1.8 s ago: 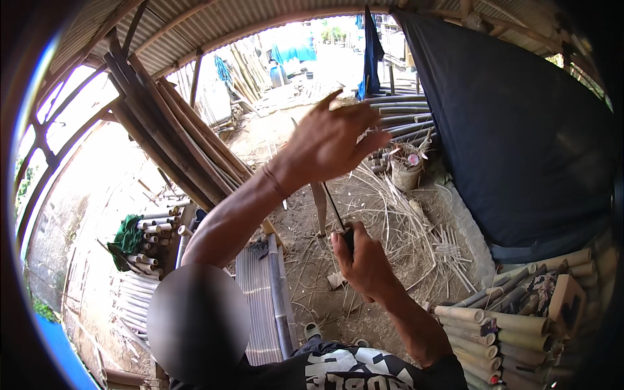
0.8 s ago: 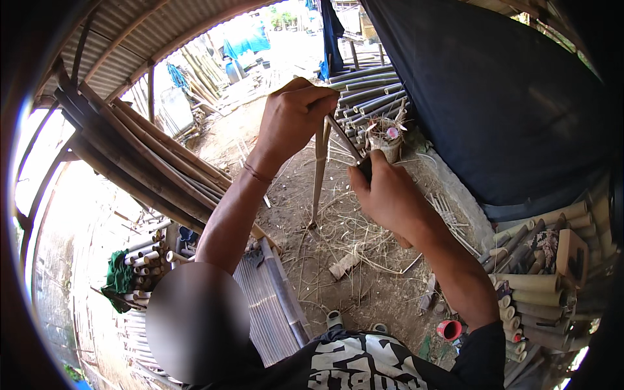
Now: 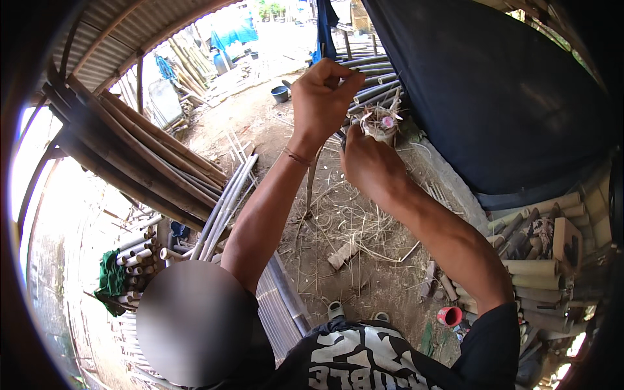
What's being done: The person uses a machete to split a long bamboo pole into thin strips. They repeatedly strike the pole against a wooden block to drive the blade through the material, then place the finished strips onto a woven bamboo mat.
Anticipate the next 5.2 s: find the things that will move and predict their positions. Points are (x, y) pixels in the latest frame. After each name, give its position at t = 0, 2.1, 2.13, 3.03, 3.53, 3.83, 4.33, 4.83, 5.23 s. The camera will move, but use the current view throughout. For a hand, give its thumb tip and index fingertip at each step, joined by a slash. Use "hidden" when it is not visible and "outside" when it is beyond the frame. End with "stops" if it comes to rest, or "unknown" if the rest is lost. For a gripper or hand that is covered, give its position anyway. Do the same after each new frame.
machete with wooden handle: (342, 137) (352, 210) (352, 211) (347, 233) (364, 271) (359, 269) (355, 268) (360, 286) (356, 281)
long thin bamboo strip: (312, 174) (344, 142) (344, 143) (338, 193) (348, 189) (336, 206) (345, 222) (350, 236) (320, 232)
long thin bamboo strip: hidden (311, 132) (310, 133) (326, 188) (333, 181) (327, 203) (336, 216) (330, 231) (325, 242)
left hand: (357, 77)/(348, 78) (343, 144)/(342, 145) (342, 145)/(341, 146) (348, 199)/(343, 194) (344, 186)/(343, 183) (351, 228)/(346, 218) (351, 227)/(350, 225) (347, 232)/(343, 229) (304, 215)/(304, 210)
right hand: (340, 153)/(358, 145) (349, 225)/(354, 230) (348, 226)/(352, 231) (343, 254)/(349, 257) (367, 286)/(374, 285) (360, 287)/(367, 286) (353, 281)/(359, 283) (358, 298)/(362, 300) (356, 295)/(360, 296)

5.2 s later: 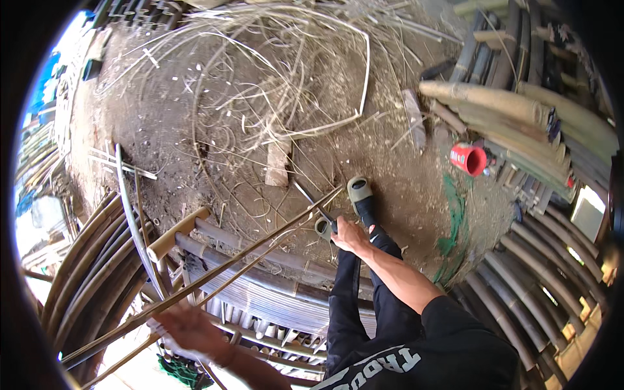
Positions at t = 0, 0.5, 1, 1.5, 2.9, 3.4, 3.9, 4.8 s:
machete with wooden handle: (321, 210) (345, 170) outside (230, 364) (377, 275) (186, 350) (155, 388) (171, 341)
long thin bamboo strip: (200, 283) hidden outside (192, 358) hidden hidden hidden hidden
long thin bamboo strip: (222, 287) (167, 352) outside (172, 372) hidden hidden hidden hidden
right hand: (335, 232)/(342, 228) (338, 215)/(352, 213) outside (238, 372)/(242, 370) (395, 317)/(403, 313) (238, 388)/(254, 368) outside/(184, 389) (185, 346)/(191, 335)

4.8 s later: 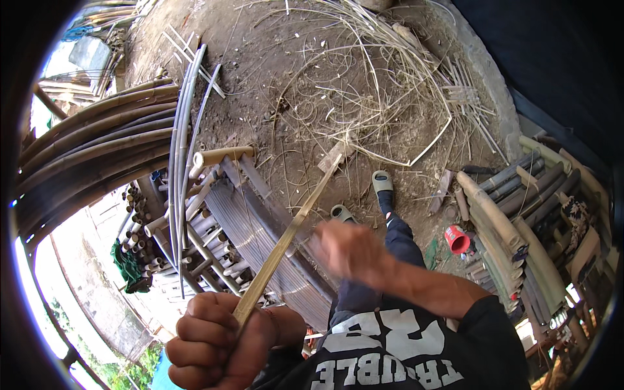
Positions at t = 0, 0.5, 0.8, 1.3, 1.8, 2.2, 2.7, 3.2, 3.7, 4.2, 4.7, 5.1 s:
machete with wooden handle: (300, 239) (333, 194) (362, 172) (335, 171) (338, 161) (352, 150) (251, 243) (239, 317) (215, 286) (232, 294) (234, 307) (203, 233)
long thin bamboo strip: (270, 265) (268, 256) (272, 202) (305, 178) (282, 194) (268, 291) (255, 282) (229, 305) (238, 297) (245, 303) (244, 307) (259, 303)
left hand: outside/(219, 366) outside/(204, 358) (223, 265)/(236, 237) (252, 233)/(268, 223) (202, 253)/(222, 241) (252, 318)/(263, 303) (272, 315)/(283, 302) (259, 336)/(256, 322) (278, 343)/(272, 329) (282, 352)/(274, 341) (280, 353)/(271, 344) (295, 355)/(287, 347)
right hand: (316, 245)/(325, 240) (348, 209)/(359, 214) (371, 186)/(379, 190) (345, 179)/(351, 181) (339, 172)/(337, 173) (336, 156)/(334, 163) (247, 261)/(257, 239) (255, 330)/(268, 307) (232, 300)/(252, 271) (240, 306)/(259, 272) (248, 325)/(258, 289) (219, 258)/(251, 228)

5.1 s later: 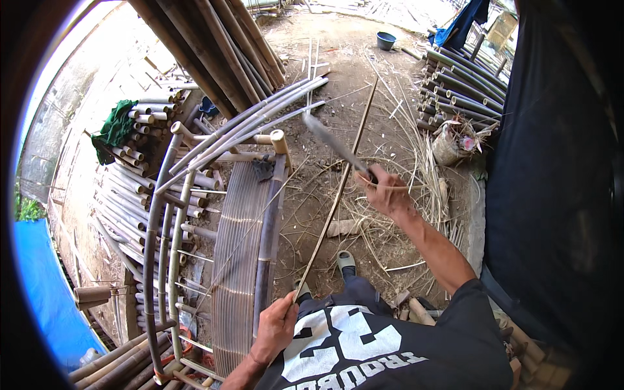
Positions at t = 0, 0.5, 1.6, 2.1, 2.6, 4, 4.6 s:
machete with wooden handle: (351, 159) (402, 111) (316, 191) (352, 161) (420, 97) (374, 136) (342, 175)
long thin bamboo strip: (324, 232) (329, 247) (320, 208) (326, 219) (339, 237) (333, 223) (315, 205)
left hand: (296, 307)/(296, 293) (283, 336)/(284, 324) (300, 270)/(304, 253) (302, 292)/(306, 275) (282, 342)/(290, 333) (287, 317)/(297, 304) (294, 265)/(307, 262)
right hand: (358, 176)/(370, 185) (411, 125)/(423, 134) (331, 213)/(347, 206) (364, 183)/(370, 187) (430, 118)/(435, 130) (385, 155)/(400, 158) (360, 197)/(372, 193)

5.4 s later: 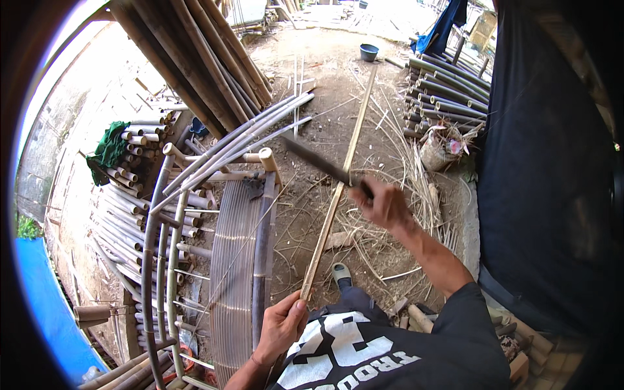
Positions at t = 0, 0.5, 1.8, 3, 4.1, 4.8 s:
machete with wooden handle: (337, 174) (392, 116) (336, 131) (337, 146) (334, 172) (343, 148)
long thin bamboo strip: (325, 232) (340, 249) (305, 179) (312, 188) (316, 189) (333, 182)
left hand: (303, 301)/(312, 293) (300, 351)/(300, 339) (278, 273)/(263, 257) (289, 318)/(286, 304) (296, 300)/(298, 281) (289, 331)/(293, 315)
right hand: (352, 195)/(366, 192) (402, 132)/(411, 144) (317, 145)/(318, 152) (347, 158)/(364, 162) (341, 196)/(355, 197) (365, 157)/(372, 164)

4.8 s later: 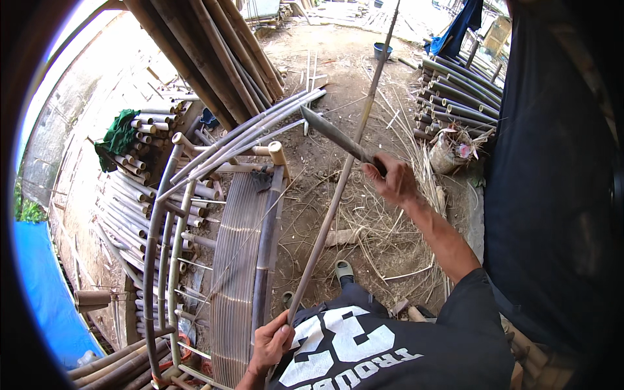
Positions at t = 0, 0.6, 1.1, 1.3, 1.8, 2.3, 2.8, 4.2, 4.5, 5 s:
machete with wooden handle: (355, 149) (308, 244) (339, 176) (392, 136) (322, 199) (391, 134) (337, 178) (317, 204) (318, 238) (379, 142)
long thin bamboo strip: (342, 182) (322, 175) (330, 191) (337, 193) (326, 185) (358, 190) (323, 196) (322, 182) (328, 184) (334, 206)
left hand: (287, 328)/(293, 312) (294, 267)/(304, 251) (289, 304)/(299, 287) (275, 340)/(289, 325) (301, 292)/(308, 277) (290, 345)/(297, 331) (309, 276)/(319, 264) (293, 283)/(308, 275) (294, 294)/(309, 285) (296, 320)/(306, 318)
right hand: (376, 159)/(383, 167) (324, 253)/(341, 237) (357, 193)/(371, 195) (396, 156)/(406, 166) (333, 225)/(352, 219) (399, 155)/(404, 163) (326, 192)/(334, 199) (328, 222)/(345, 212) (341, 231)/(351, 213) (362, 148)/(358, 155)

